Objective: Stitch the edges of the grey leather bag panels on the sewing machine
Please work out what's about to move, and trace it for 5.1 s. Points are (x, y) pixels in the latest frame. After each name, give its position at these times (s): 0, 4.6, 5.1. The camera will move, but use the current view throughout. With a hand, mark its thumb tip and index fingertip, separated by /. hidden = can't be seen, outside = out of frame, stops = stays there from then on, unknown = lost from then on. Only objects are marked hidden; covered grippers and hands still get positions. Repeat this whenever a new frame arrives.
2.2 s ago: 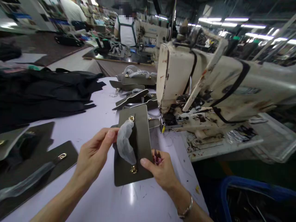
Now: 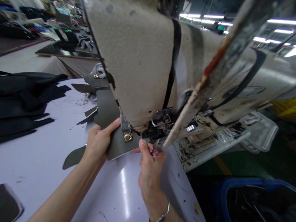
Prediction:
grey leather panel with plastic-wrapped handle: (118, 126) (141, 170) (141, 170)
plain grey rectangular leather panel: (75, 158) outside (72, 168)
pink thread snips: (154, 150) outside (156, 191)
right hand: (143, 139)/(136, 154) outside (132, 197)/(135, 181)

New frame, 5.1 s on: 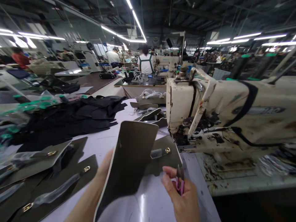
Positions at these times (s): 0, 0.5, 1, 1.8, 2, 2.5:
grey leather panel with plastic-wrapped handle: (160, 157) (158, 156) (156, 157) (154, 158) (155, 157) (156, 158)
plain grey rectangular leather panel: (135, 147) (132, 116) stops
pink thread snips: (180, 181) (197, 168) (187, 156) (192, 157) stops
right hand: (163, 175)/(164, 170) (186, 161)/(184, 160) (179, 151)/(181, 163) (179, 155)/(177, 157) (175, 159)/(177, 156) (182, 155)/(178, 165)

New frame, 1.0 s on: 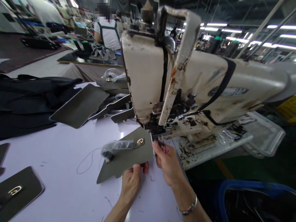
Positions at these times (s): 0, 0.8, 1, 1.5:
left hand: (136, 161)/(144, 173) (142, 159)/(145, 168) (143, 158)/(146, 162) (146, 159)/(147, 163)
right hand: (154, 142)/(156, 154) (154, 147)/(152, 149) (150, 152)/(152, 147) (157, 147)/(153, 158)

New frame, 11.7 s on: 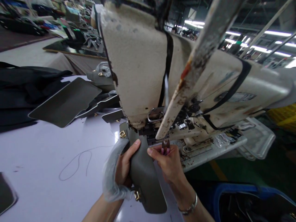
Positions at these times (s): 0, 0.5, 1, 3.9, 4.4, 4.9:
grey leather panel with plastic-wrapped handle: (143, 170) (141, 160) (142, 161) (130, 154) (132, 154) (132, 152)
pink thread snips: (166, 148) (163, 144) (162, 143) (153, 149) (157, 148) (156, 147)
right hand: (147, 150)/(151, 158) (148, 141)/(148, 146) (149, 138)/(152, 149) (139, 146)/(142, 161) (142, 146)/(141, 153) (141, 143)/(141, 148)

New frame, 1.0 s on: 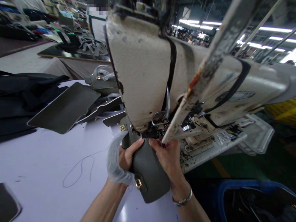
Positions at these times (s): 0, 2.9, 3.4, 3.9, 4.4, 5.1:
grey leather panel with plastic-wrapped handle: (146, 163) (133, 157) (135, 157) (135, 155) (136, 155) (138, 150)
pink thread snips: (164, 144) (156, 151) (160, 149) (159, 148) (159, 148) (167, 141)
left hand: (144, 137)/(142, 135) (141, 136)/(140, 136) (141, 137)/(139, 137) (140, 135)/(136, 133) (141, 135)/(138, 136) (146, 141)/(139, 141)
right hand: (151, 140)/(155, 151) (142, 149)/(146, 163) (145, 148)/(144, 155) (144, 145)/(143, 150) (144, 145)/(145, 152) (156, 143)/(170, 152)

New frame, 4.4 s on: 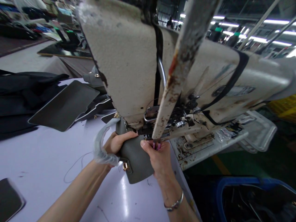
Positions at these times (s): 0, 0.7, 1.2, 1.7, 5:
grey leather panel with plastic-wrapped handle: (134, 152) (136, 147) (135, 145) (133, 144) (116, 124)
pink thread snips: (157, 145) (165, 138) (168, 139) (165, 140) (147, 147)
left hand: (139, 132)/(137, 133) (144, 138)/(138, 138) (144, 135)/(136, 135) (145, 138)/(140, 133) (125, 119)/(124, 117)
right hand: (142, 142)/(143, 149) (154, 140)/(168, 149) (153, 140)/(161, 149) (152, 140)/(157, 144) (138, 137)/(137, 154)

